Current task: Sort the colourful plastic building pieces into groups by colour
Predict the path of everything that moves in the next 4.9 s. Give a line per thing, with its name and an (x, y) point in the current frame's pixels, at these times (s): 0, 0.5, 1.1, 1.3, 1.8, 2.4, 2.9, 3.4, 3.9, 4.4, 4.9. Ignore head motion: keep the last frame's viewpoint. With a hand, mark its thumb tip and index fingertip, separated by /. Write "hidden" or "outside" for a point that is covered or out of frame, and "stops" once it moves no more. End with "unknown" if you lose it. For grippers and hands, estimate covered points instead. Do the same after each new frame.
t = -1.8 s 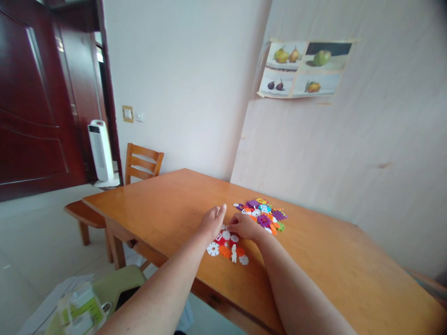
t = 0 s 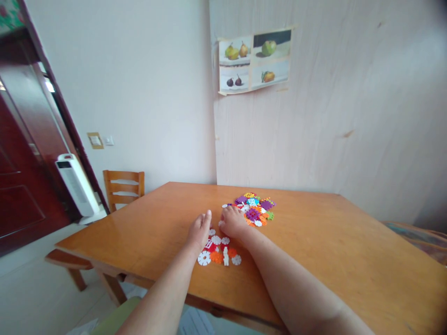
white figure-shaped piece: (226, 256) (226, 256) (226, 256) (226, 256) (226, 256) (226, 256) (226, 256) (229, 256) (251, 203) hidden hidden
small white flower disc: (226, 240) (226, 240) (225, 239) (225, 238) (242, 208) hidden hidden hidden hidden hidden hidden
right hand: (223, 222)/(222, 219) (241, 201)/(241, 195) (224, 242)/(229, 237) (224, 242)/(227, 238) (241, 212)/(239, 210) (225, 241)/(226, 238) (229, 232)/(233, 231) (226, 251)/(228, 248) (249, 202)/(250, 205) (218, 241)/(222, 242) (222, 231)/(227, 239)

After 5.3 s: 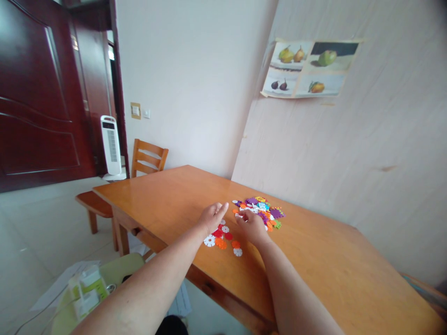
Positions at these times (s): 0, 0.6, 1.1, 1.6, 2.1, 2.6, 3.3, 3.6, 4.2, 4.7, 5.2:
white flower disc: (225, 229) (236, 217) hidden hidden hidden hidden hidden hidden hidden hidden hidden
small white flower disc: (222, 221) (222, 221) (222, 221) (226, 223) (241, 215) hidden hidden hidden hidden hidden hidden
white square grid piece: (214, 228) (214, 228) (214, 228) (214, 228) (214, 228) (214, 228) (244, 211) hidden hidden hidden hidden
left hand: (226, 206)/(223, 216) (224, 204)/(222, 216) (226, 206)/(224, 217) (229, 209)/(224, 221) (223, 202)/(225, 212) (215, 196)/(219, 205) (216, 196)/(220, 206) (215, 196)/(219, 205) (214, 196)/(219, 204) stops
right hand: (239, 218)/(239, 216) (235, 218)/(238, 220) (230, 224)/(228, 223) (230, 227)/(231, 227) (243, 214)/(244, 214) (214, 231)/(217, 226) (243, 212)/(240, 212) (228, 225)/(231, 223) (224, 232)/(226, 228) (246, 212)/(248, 211) (220, 231)/(228, 227)

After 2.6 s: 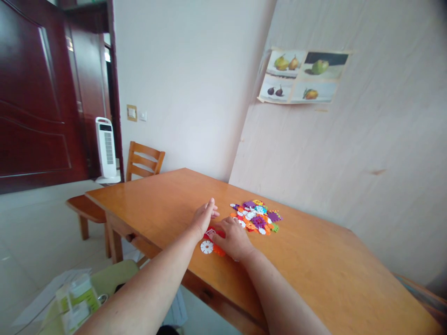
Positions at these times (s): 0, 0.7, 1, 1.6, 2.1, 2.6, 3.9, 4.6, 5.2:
white square grid piece: (211, 234) (242, 215) hidden hidden hidden hidden hidden hidden hidden
red flower disc: hidden (221, 233) (221, 233) (221, 233) (221, 233) (221, 233) (221, 233) (224, 229) (243, 215)
right hand: (212, 236)/(215, 231) (241, 215)/(238, 216) (226, 230)/(229, 227) (222, 237)/(224, 232) (243, 215)/(245, 215) (218, 236)/(226, 231) (238, 216)/(239, 216) (224, 234)/(227, 227) (229, 245)/(234, 240)

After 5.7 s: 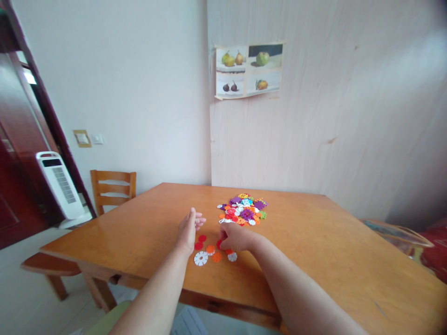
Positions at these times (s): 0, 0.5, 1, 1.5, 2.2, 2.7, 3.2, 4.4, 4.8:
small white flower disc: (233, 256) (233, 256) (233, 256) (233, 256) (230, 253) (228, 250) (227, 248) (211, 223) (211, 223)
small orange flower disc: (229, 251) (229, 251) (228, 248) (236, 219) hidden hidden hidden hidden hidden
small orange flower disc: (211, 249) (211, 249) (211, 249) (211, 249) (211, 249) (211, 249) (211, 249) (220, 220) hidden
right hand: (225, 249)/(224, 244) (231, 241)/(234, 236) (230, 255)/(231, 250) (237, 223)/(235, 224) (233, 258)/(234, 250) (235, 256)/(233, 250) (232, 253)/(231, 247) (224, 224)/(225, 220) (213, 251)/(217, 246)

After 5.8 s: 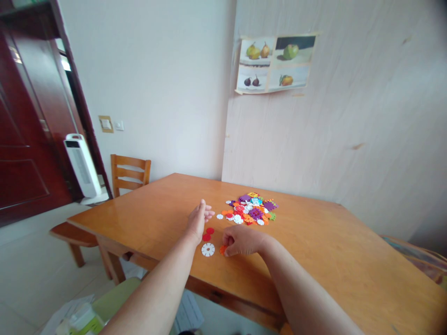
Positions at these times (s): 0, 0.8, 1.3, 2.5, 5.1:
left hand: (202, 202)/(211, 208) (202, 202)/(211, 209) (203, 202)/(211, 209) (204, 201)/(212, 208) (208, 192)/(207, 201)
right hand: (229, 258)/(228, 249) (205, 253)/(215, 244) (209, 255)/(212, 245) (218, 235)/(218, 234) (237, 212)/(240, 205)

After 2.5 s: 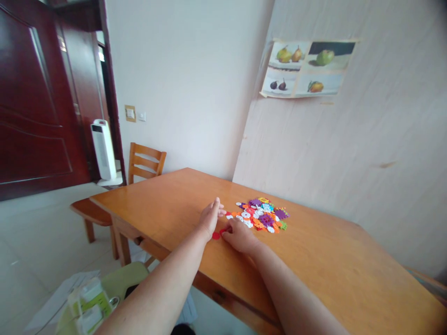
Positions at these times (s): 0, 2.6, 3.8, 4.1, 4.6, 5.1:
purple rectangular frame piece: hidden (286, 214) (286, 214) (286, 214) (263, 213) hidden
heap of colourful plastic pieces: (261, 216) (253, 214) (236, 222) (237, 221) (237, 224) (232, 226)
left hand: (217, 199)/(223, 207) (220, 190)/(218, 199) stops
right hand: (226, 235)/(227, 233) (247, 214)/(250, 208) (242, 203)/(245, 201) (246, 195)/(246, 197) (262, 208)/(267, 207) (233, 198)/(237, 197)

